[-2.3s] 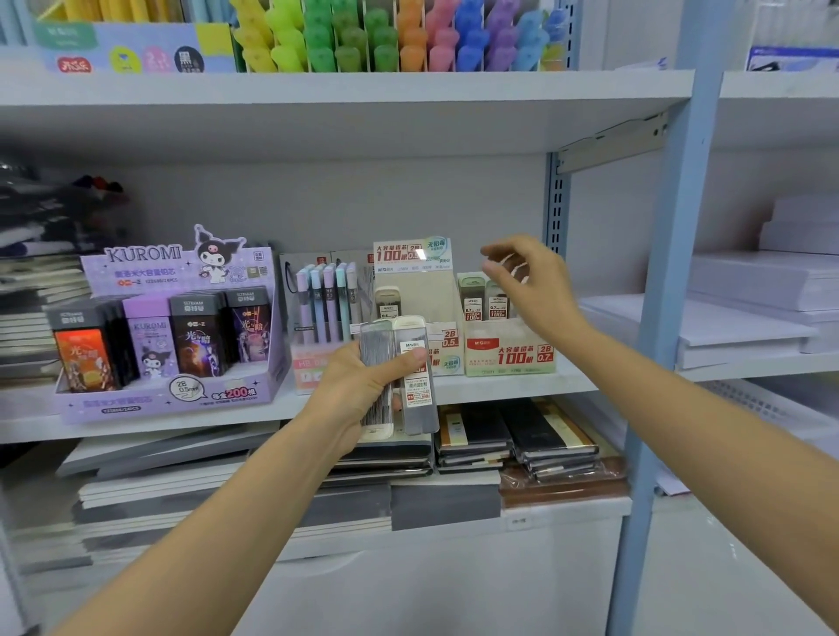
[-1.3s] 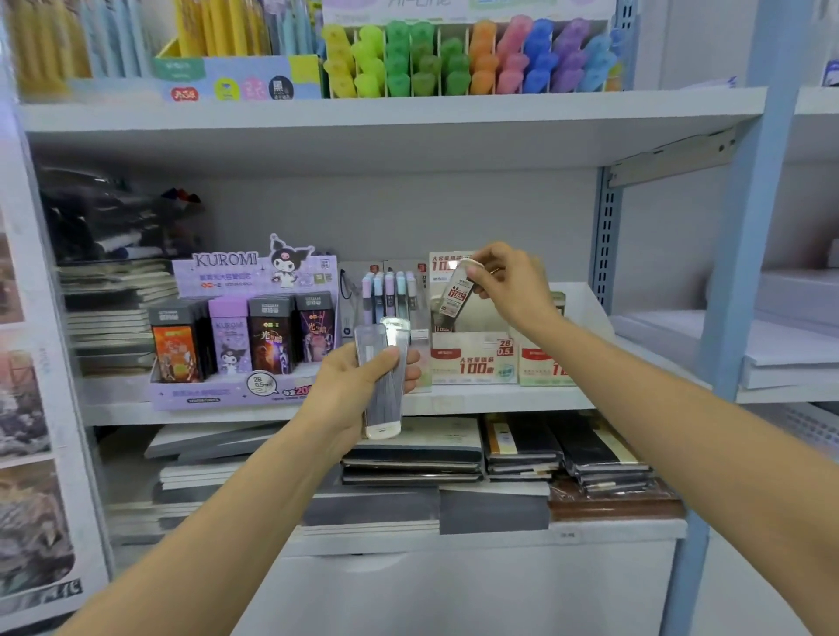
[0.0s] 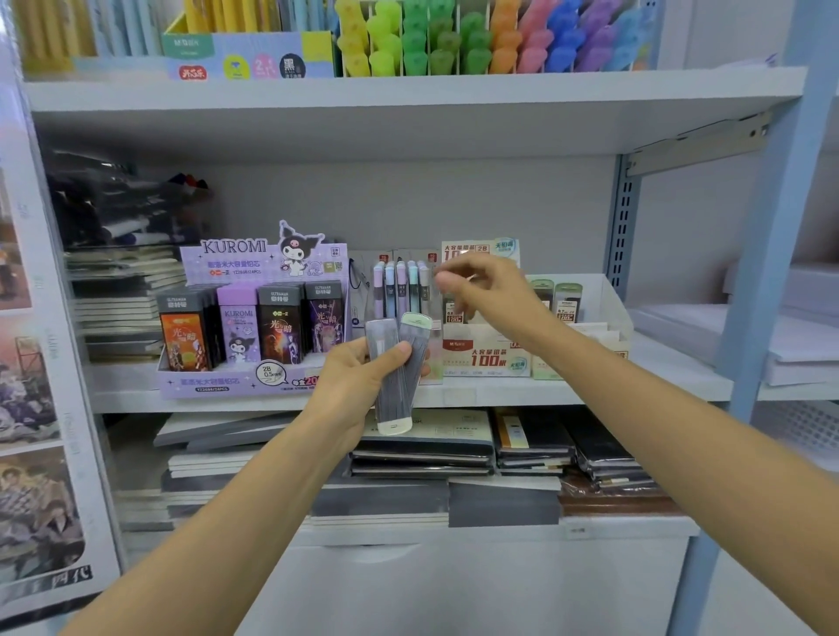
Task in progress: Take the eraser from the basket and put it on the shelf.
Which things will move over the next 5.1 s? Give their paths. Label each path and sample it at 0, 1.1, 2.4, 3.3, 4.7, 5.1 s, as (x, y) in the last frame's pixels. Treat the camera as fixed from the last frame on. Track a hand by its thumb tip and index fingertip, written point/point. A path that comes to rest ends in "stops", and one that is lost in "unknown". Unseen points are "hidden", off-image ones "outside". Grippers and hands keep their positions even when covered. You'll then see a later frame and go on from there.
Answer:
green-capped pencil lead case: (413, 354) (522, 421) (579, 289) (578, 294) hidden (573, 300)
white-capped pencil lead case: (388, 378) (456, 396) (502, 365) (502, 362) (489, 291) (485, 313)
left hand: (407, 344)/(413, 342) (456, 413)/(452, 384) (503, 330)/(501, 324) (504, 326)/(504, 323) (463, 380)/(461, 327) (458, 389)/(463, 351)
right hand: (436, 278)/(431, 273) (500, 366)/(483, 365) (595, 255)/(588, 253) (587, 269)/(579, 255) (491, 263)/(490, 258) (485, 296)/(484, 275)

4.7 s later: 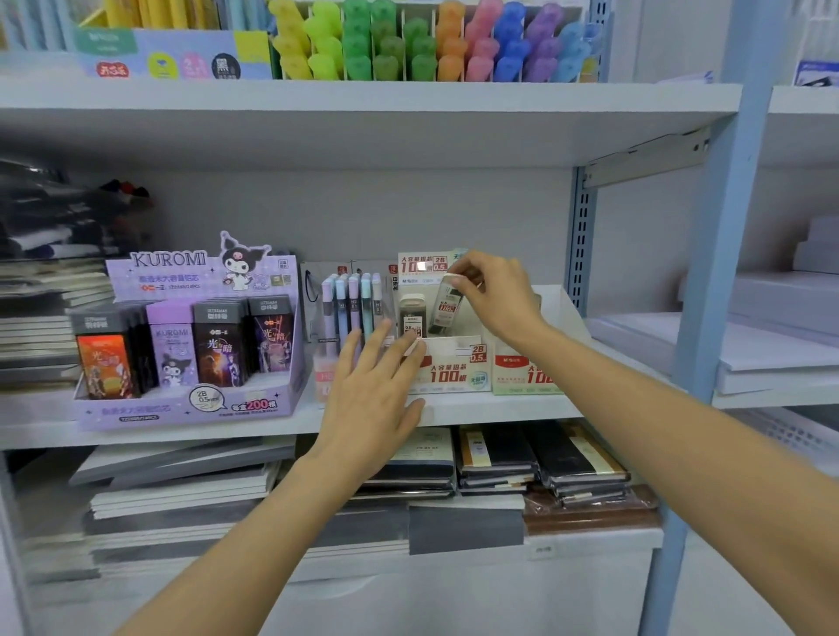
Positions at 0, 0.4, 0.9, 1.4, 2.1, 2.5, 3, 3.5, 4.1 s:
white-capped pencil lead case: (447, 304) (445, 327) stops
left hand: (420, 398)/(418, 342) (413, 410)/(418, 368) outside outside outside outside outside outside outside
right hand: (449, 275)/(448, 270) (442, 310)/(441, 288) outside outside outside outside outside outside outside

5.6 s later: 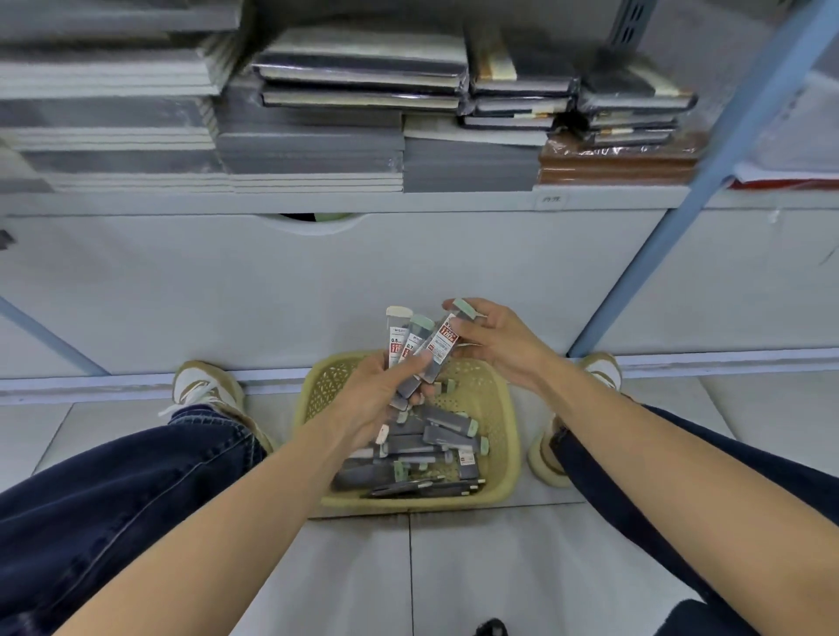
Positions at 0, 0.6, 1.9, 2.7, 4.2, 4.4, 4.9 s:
white-capped pencil lead case: (397, 340) outside outside outside outside outside outside
green-capped pencil lead case: (438, 346) outside outside outside outside outside hidden
green-capped pencil lead case: (414, 344) outside outside outside outside outside outside
left hand: (430, 354)/(434, 363) outside outside outside outside outside outside
right hand: (450, 325)/(443, 309) outside outside outside outside outside outside

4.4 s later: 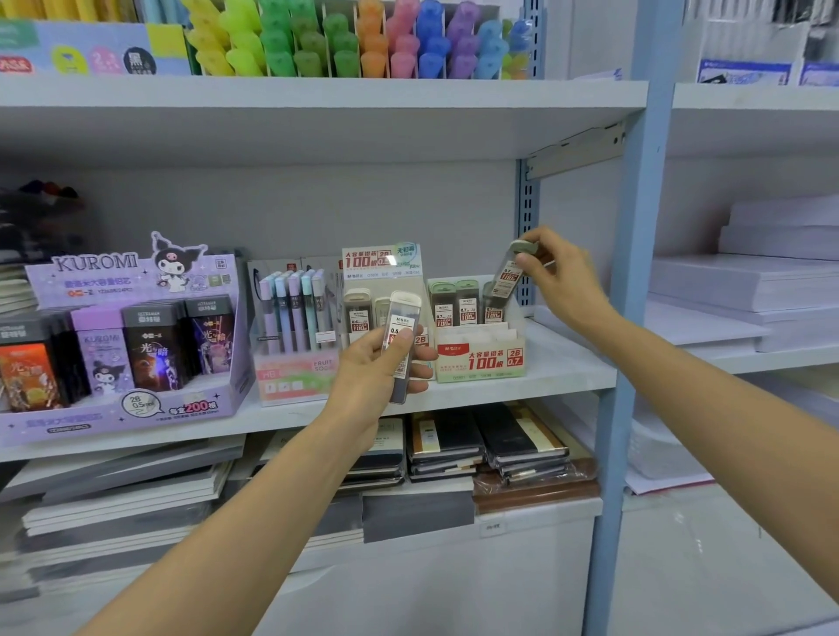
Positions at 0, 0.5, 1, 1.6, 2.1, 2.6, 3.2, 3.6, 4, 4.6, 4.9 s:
white-capped pencil lead case: (400, 345) (401, 349) (415, 283) (391, 312) (391, 312) hidden hidden hidden hidden hidden hidden
green-capped pencil lead case: (509, 277) (481, 312) (481, 312) (481, 312) (481, 312) hidden hidden hidden hidden hidden hidden
left hand: (407, 328)/(420, 327) (413, 339)/(419, 332) (363, 357)/(357, 318) (372, 384)/(365, 329) (344, 483)/(351, 474) outside outside outside outside outside outside
right hand: (520, 253)/(518, 249) (482, 277)/(480, 262) (431, 250)/(428, 246) (390, 291)/(386, 277) (365, 402)/(359, 397) outside outside outside outside outside outside

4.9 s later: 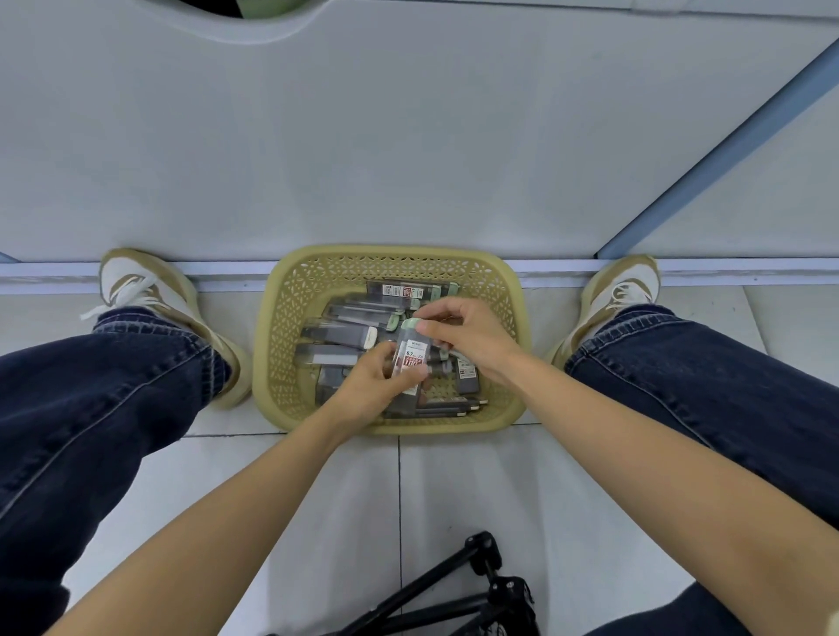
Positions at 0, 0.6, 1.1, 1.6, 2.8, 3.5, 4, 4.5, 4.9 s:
pair of green-capped pencil lead cases: (412, 361) (380, 360) (380, 359) (370, 363) (363, 344) (365, 334) (372, 230) hidden hidden
white-capped pencil lead case: hidden (415, 410) (428, 395) (414, 379) (418, 343) (435, 330) (434, 221) outside hidden
white-capped pencil lead case: hidden hidden hidden hidden hidden (409, 330) (458, 190) hidden hidden
left hand: (424, 364)/(422, 355) (396, 365)/(391, 370) (398, 369)/(389, 370) (409, 379)/(390, 371) (394, 344)/(393, 344) (395, 328)/(400, 337) (413, 242)/(404, 234) unknown
right hand: (416, 325)/(415, 317) (431, 414)/(433, 405) (431, 418)/(428, 399) (417, 380)/(400, 358) (429, 323)/(420, 321) (435, 309)/(428, 288) (441, 194)/(445, 171) unknown

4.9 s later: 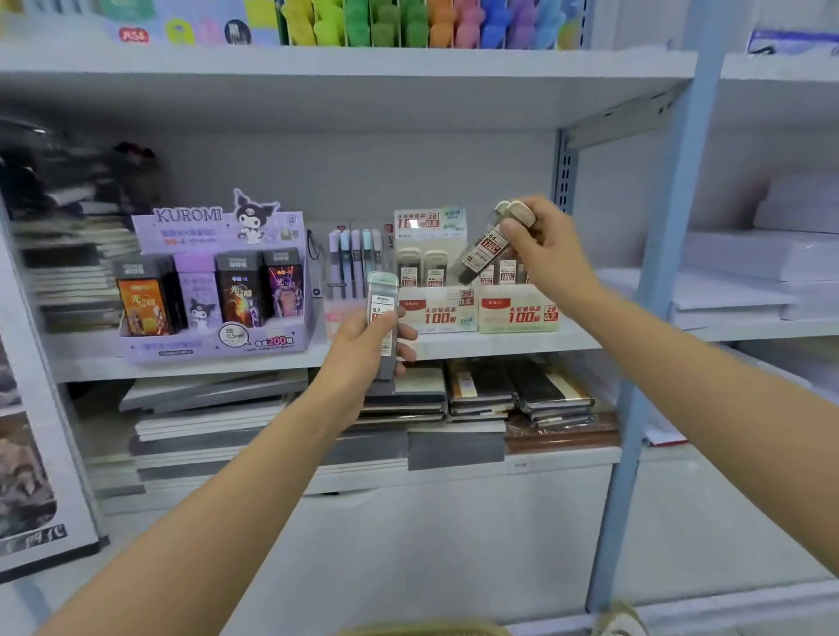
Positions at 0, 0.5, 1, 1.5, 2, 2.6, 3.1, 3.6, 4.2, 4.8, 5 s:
pair of green-capped pencil lead cases: (381, 328) (376, 310) (380, 307) (380, 310) (389, 308) (458, 295) (561, 238) (541, 252) (533, 268) hidden hidden
white-capped pencil lead case: (496, 241) (454, 239) (444, 253) (469, 236) (461, 269) (465, 265) (465, 265) (465, 265) (465, 265) hidden hidden
white-capped pencil lead case: (484, 239) (443, 233) (432, 245) (435, 268) (435, 268) (435, 268) (435, 268) (435, 268) (435, 268) hidden hidden
left hand: (392, 310)/(406, 312) (385, 295)/(395, 297) (389, 295)/(398, 296) (389, 294)/(398, 293) (399, 297)/(404, 298) (470, 309)/(446, 287) (505, 330)/(507, 266) (494, 326)/(505, 272) (495, 331)/(506, 274) outside outside
right hand: (506, 220)/(501, 216) (454, 217)/(451, 208) (445, 231)/(439, 217) (468, 209)/(464, 203) (453, 249)/(450, 238) (468, 281)/(461, 281) (574, 220)/(574, 215) (545, 238)/(541, 226) (535, 255)/(532, 237) (460, 582)/(457, 585) outside

